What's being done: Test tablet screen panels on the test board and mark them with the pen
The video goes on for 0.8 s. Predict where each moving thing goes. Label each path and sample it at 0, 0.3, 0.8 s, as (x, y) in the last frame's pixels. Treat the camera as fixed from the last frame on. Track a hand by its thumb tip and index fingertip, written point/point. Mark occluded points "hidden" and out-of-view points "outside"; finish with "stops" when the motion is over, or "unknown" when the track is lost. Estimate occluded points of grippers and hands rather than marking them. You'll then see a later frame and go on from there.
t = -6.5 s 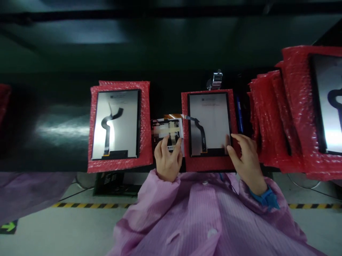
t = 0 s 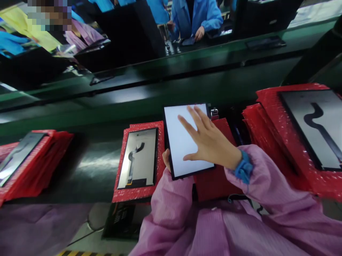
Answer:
left hand: (166, 149)/(178, 142) (165, 150)/(171, 146) (161, 151)/(177, 138)
right hand: (185, 156)/(180, 116) (180, 146)/(177, 143) (197, 154)/(189, 137)

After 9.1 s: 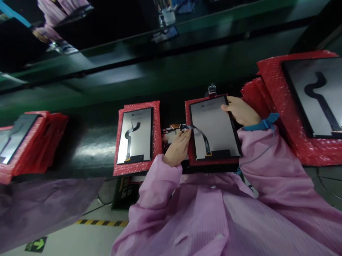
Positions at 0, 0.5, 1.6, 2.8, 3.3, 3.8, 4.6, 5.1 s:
tablet screen panel with black flex cable: (214, 129) (209, 128) (210, 127) (209, 125) (178, 134) (134, 138) stops
red bubble-wrap sleeve: (213, 133) (213, 133) (213, 133) (209, 126) (177, 135) (136, 141) stops
tablet screen panel with black flex cable: (317, 97) (317, 97) (317, 97) (317, 97) (317, 97) (317, 97) (326, 107) (246, 139)
red bubble-wrap sleeve: (311, 104) (311, 104) (311, 104) (311, 104) (311, 104) (311, 104) (325, 112) (241, 144)
orange test ribbon cable: (175, 127) (178, 121) hidden (172, 115) stops
left hand: (186, 142)/(193, 131) (181, 130)/(186, 127) (186, 126)/(186, 131) (207, 155)/(187, 132) (161, 143)/(156, 151) unknown
right hand: (220, 108)/(219, 105) (203, 112)/(203, 112) (189, 129)/(193, 131) (243, 82)/(233, 87) (224, 93)/(220, 92) (197, 126)/(195, 126) (309, 147)/(307, 146) (231, 190)/(228, 181)

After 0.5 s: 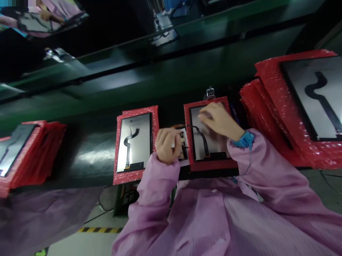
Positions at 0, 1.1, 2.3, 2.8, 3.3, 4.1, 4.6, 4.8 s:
tablet screen panel with black flex cable: (209, 132) (210, 131) (210, 129) (178, 138) (134, 144) stops
red bubble-wrap sleeve: (210, 135) (210, 135) (208, 131) (177, 139) (136, 147) stops
tablet screen panel with black flex cable: (316, 97) (316, 97) (316, 97) (316, 97) (316, 97) (329, 107) (248, 143) (217, 146)
red bubble-wrap sleeve: (310, 105) (310, 105) (310, 105) (310, 105) (310, 105) (329, 112) (243, 148) (215, 151)
orange test ribbon cable: (178, 127) hidden (171, 120) stops
left hand: (181, 136)/(185, 133) (186, 131)/(186, 136) (209, 159)/(187, 138) (161, 150)/(157, 158) unknown
right hand: (203, 116)/(203, 116) (189, 134)/(193, 136) (242, 85)/(232, 90) (223, 96)/(219, 96) (198, 130)/(195, 130) (315, 151)/(312, 150) (236, 199)/(232, 188) (242, 166)/(242, 154)

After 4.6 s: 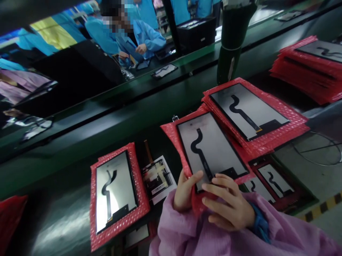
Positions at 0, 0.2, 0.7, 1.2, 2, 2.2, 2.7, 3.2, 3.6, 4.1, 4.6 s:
tablet screen panel with black flex cable: (210, 151) (192, 162) (195, 158) (189, 151) (185, 152) stops
red bubble-wrap sleeve: (208, 156) (191, 167) (193, 164) (190, 156) (187, 155) stops
orange test ribbon cable: (149, 151) (149, 151) (149, 151) (149, 151) (145, 143) (146, 146) (148, 146) (141, 144) (150, 145) (152, 146) (161, 153)
left hand: (203, 171)/(198, 164) (189, 179)/(185, 171) (175, 183)/(163, 172) (172, 182)/(168, 162) (155, 150)/(145, 143) (151, 153)/(143, 144) (150, 154)/(141, 143) (142, 144)/(148, 145) (150, 144)/(154, 144) (151, 145)/(154, 148) (161, 153)/(162, 158)
right hand: (208, 206)/(203, 197) (211, 173)/(208, 162) (209, 161)/(212, 143) (203, 157)/(203, 141) (180, 159)/(175, 142) (180, 159)/(175, 142) (180, 161)/(171, 146) (170, 159)/(169, 134) (173, 162)/(163, 147) (171, 159)/(175, 134) (167, 154)/(173, 160)

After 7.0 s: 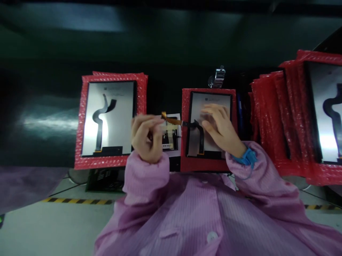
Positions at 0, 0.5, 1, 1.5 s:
left hand: (164, 125)/(169, 121) (176, 148)/(176, 138) (184, 153)/(188, 143) (189, 149)/(191, 142)
right hand: (204, 122)/(200, 115) (235, 146)/(231, 140) (224, 153)/(230, 137) (224, 180)/(236, 147)

